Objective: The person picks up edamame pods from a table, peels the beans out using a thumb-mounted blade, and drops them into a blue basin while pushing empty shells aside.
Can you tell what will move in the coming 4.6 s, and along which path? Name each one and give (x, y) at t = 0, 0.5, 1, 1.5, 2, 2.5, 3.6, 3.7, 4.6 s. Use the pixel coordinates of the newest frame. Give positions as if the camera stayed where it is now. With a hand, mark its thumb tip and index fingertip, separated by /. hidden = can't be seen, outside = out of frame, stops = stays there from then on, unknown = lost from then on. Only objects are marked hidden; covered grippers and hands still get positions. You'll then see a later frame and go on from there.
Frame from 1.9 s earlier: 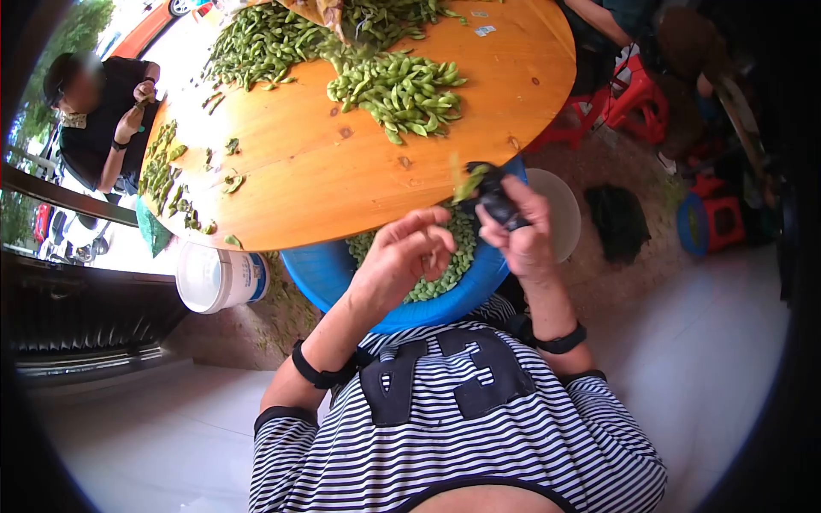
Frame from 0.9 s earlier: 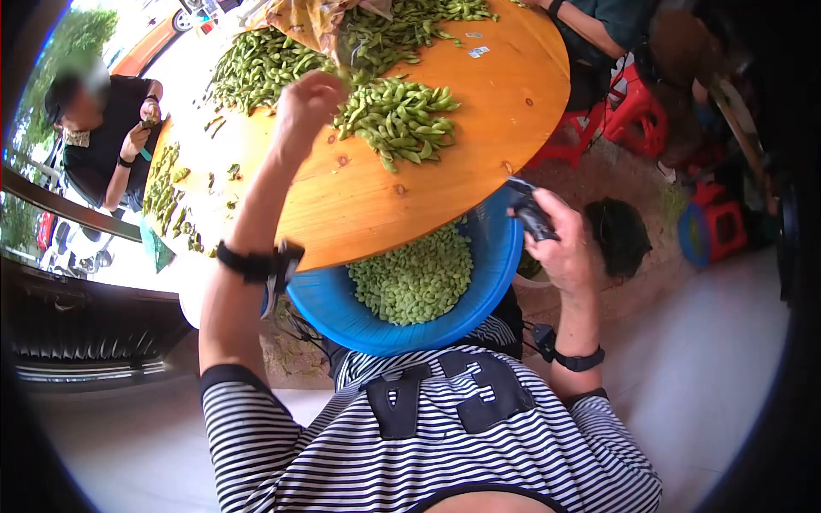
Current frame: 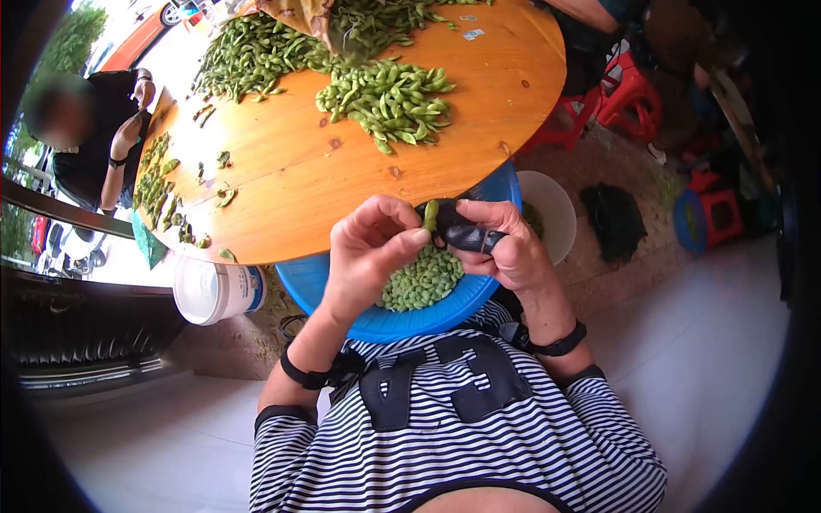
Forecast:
green edamame pod: (431, 214) (418, 226) (410, 218) (407, 200) (408, 212) (521, 184) hidden hidden hidden
left hand: (425, 235)/(412, 225) (429, 233)/(418, 212) (407, 219)/(424, 199) (405, 198)/(423, 202) (405, 214)/(418, 211) (430, 262)/(447, 245) (385, 176)/(391, 167) (390, 171)/(396, 162) (417, 219)/(411, 221)
right hand: (477, 235)/(444, 225) (462, 256)/(435, 227) (441, 251)/(429, 221) (440, 244)/(430, 206) (449, 247)/(425, 210) (542, 226)/(537, 201) (541, 223)/(524, 192) (532, 222)/(514, 193) (471, 247)/(438, 235)

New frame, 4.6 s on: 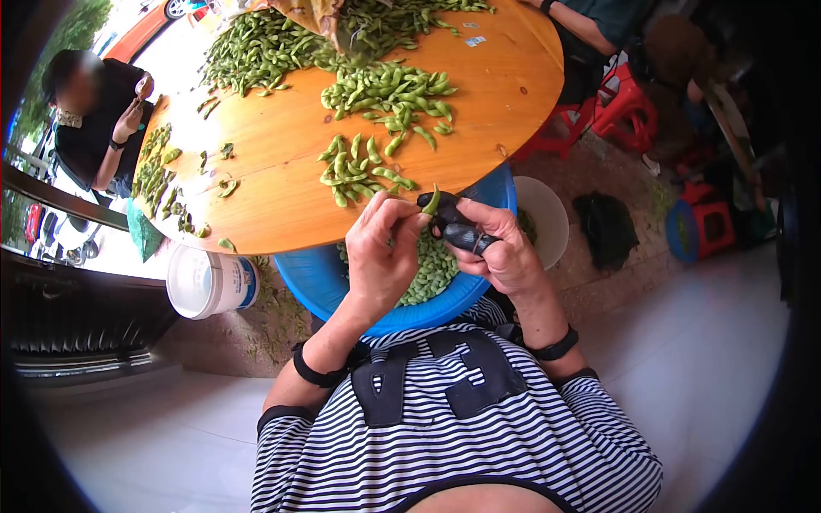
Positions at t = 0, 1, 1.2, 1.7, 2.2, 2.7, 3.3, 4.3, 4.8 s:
green edamame pod: (432, 201) (490, 193) (559, 210) hidden hidden hidden hidden hidden hidden
green edamame pod: hidden hidden hidden hidden (432, 203) (421, 239) (460, 238) hidden hidden
green edamame pod: hidden hidden hidden hidden hidden hidden hidden (364, 169) (431, 195)
left hand: (418, 212)/(412, 214) (423, 239)/(431, 219) (397, 193)/(408, 180) (413, 177)/(414, 162) (432, 209)/(428, 216) (413, 249)/(407, 257) (452, 247)/(457, 248) (370, 171)/(378, 164) (425, 202)/(426, 205)
right hand: (469, 241)/(438, 228) (510, 238)/(504, 207) (570, 236)/(568, 211) (497, 219)/(476, 186) (468, 248)/(444, 213) (472, 249)/(452, 221) (469, 230)/(460, 198) (547, 210)/(544, 189) (463, 237)/(438, 206)

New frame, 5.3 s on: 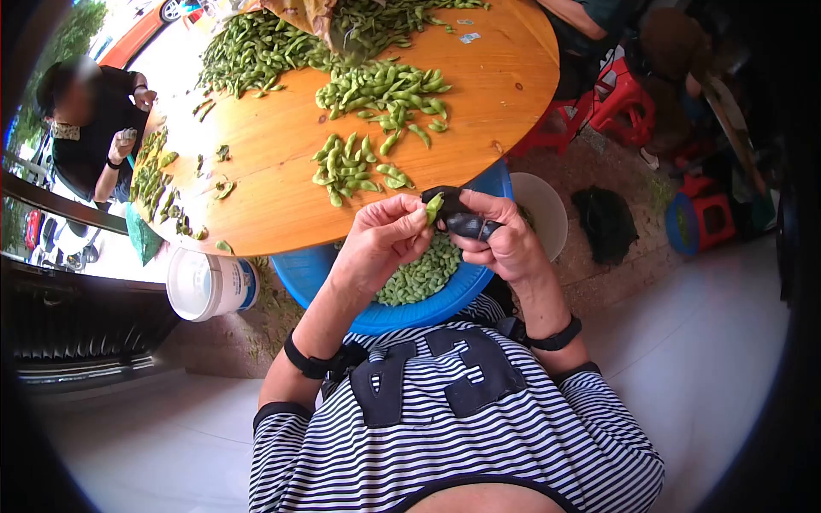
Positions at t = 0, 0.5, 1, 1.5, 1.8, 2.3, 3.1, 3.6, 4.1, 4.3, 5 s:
green edamame pod: (434, 208) (418, 201) (409, 213) (558, 187) hidden hidden hidden hidden hidden hidden hidden
green edamame pod: hidden hidden hidden hidden hidden (431, 181) (417, 197) (409, 198) (402, 191) (413, 192) (532, 187)
left hand: (422, 217)/(423, 213) (413, 199)/(413, 200) (413, 214)/(424, 213) (381, 200)/(394, 185) (384, 163)/(394, 154) (421, 196)/(422, 201) (425, 201)/(411, 193) (405, 199)/(423, 187) (405, 198)/(423, 181) (408, 199)/(423, 204) (401, 205)/(411, 194)
right hand: (471, 227)/(448, 218) (455, 239)/(433, 210) (448, 245)/(428, 213) (577, 224)/(575, 198) (567, 219)/(565, 196) (462, 220)/(436, 207) (453, 233)/(425, 215) (440, 232)/(425, 203) (428, 223)/(425, 196) (447, 223)/(424, 205) (564, 222)/(561, 202)

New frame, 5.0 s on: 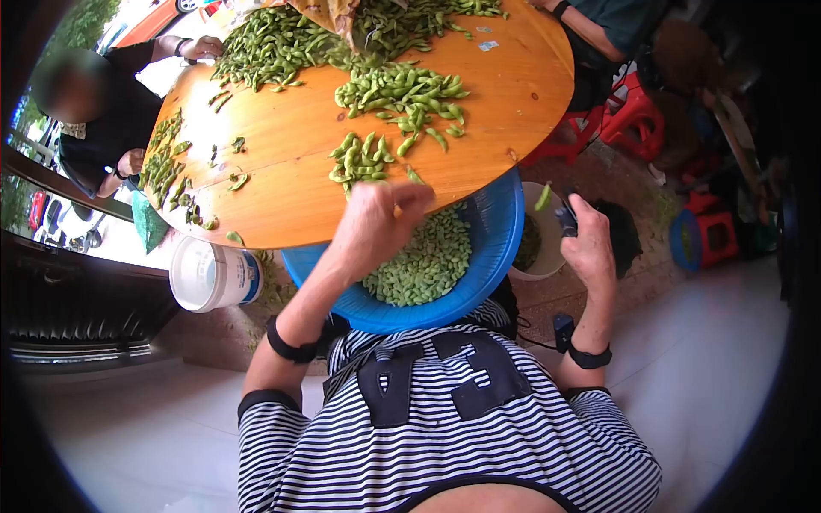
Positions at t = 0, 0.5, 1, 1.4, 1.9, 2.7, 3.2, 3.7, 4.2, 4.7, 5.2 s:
green edamame pod: (437, 137) (440, 146) (453, 187) (445, 201) (431, 199) (440, 210) hidden hidden hidden hidden hidden
green edamame pod: hidden hidden hidden hidden hidden hidden hidden (467, 176) (456, 192) (450, 206) (504, 196)
left hand: (417, 206)/(427, 196) (425, 160)/(421, 158) (443, 198)/(442, 202) (450, 208)/(446, 213) (438, 202)/(447, 211) (434, 220)/(455, 210) (422, 150)/(436, 140) (458, 194)/(454, 186) (442, 205)/(439, 200) (448, 216)/(444, 196) (440, 240)/(458, 216)
right hand: (573, 232)/(571, 212) (518, 219)/(496, 195) (485, 220)/(458, 198) (480, 235)/(451, 209) (459, 227)/(449, 202) (468, 235)/(455, 204) (573, 234)/(569, 209) (499, 221)/(476, 198) (486, 230)/(460, 210) (471, 248)/(448, 223) (520, 231)/(516, 203)

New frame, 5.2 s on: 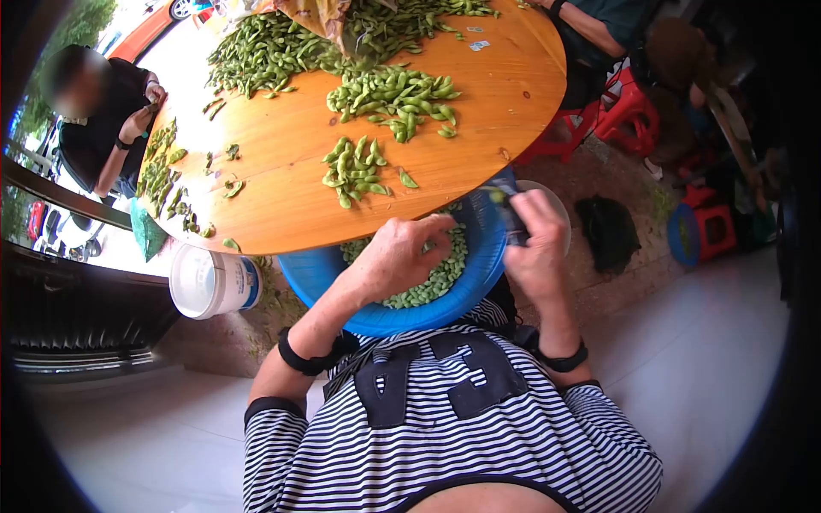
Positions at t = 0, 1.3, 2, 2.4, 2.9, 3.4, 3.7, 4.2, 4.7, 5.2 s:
green edamame pod: (448, 132) (445, 193) (432, 214) (437, 218) (444, 224) (433, 226) (433, 217) (438, 226) hidden hidden
left hand: (433, 242)/(451, 217) (439, 200)/(435, 198) (431, 224)/(429, 189) (414, 204)/(417, 203) (438, 222)/(434, 222) (432, 232)/(432, 228) (431, 225)/(429, 224) (438, 235)/(433, 242) (406, 257)/(401, 262) (463, 196)/(470, 177)
right hand: (513, 230)/(508, 202) (476, 227)/(451, 212) (465, 251)/(443, 219) (488, 235)/(472, 208) (475, 230)/(463, 203) (456, 231)/(446, 205) (469, 255)/(444, 236) (478, 251)/(447, 232) (482, 248)/(463, 223) (547, 201)/(547, 185)

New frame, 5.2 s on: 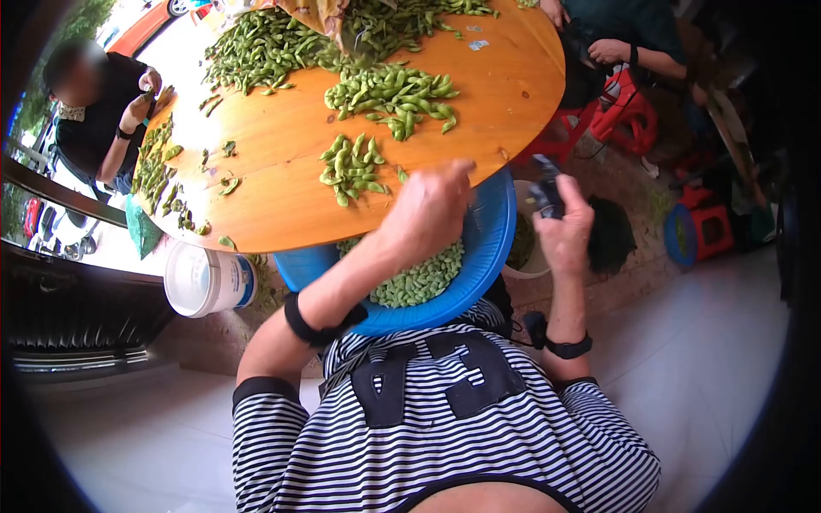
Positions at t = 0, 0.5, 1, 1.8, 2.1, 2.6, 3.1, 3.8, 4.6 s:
green edamame pod: (449, 124) (444, 153) (438, 184) (437, 200) (437, 207) hidden hidden hidden hidden
green edamame pod: hidden hidden hidden hidden hidden hidden hidden (443, 222) (436, 205)
left hand: (461, 195)/(468, 177) (446, 139)/(449, 133) (433, 184)/(433, 196) (406, 229)/(401, 234) (430, 207)/(433, 223) (452, 233)/(456, 234) (411, 260)/(407, 255) (434, 225)/(447, 207) (423, 210)/(422, 208)
right hand: (546, 201)/(545, 185) (531, 210)/(516, 187) (463, 212)/(442, 202) (472, 224)/(458, 194) (457, 233)/(446, 199) (508, 207)/(509, 191) (548, 218)/(546, 194) (469, 233)/(457, 205) (466, 233)/(448, 225)

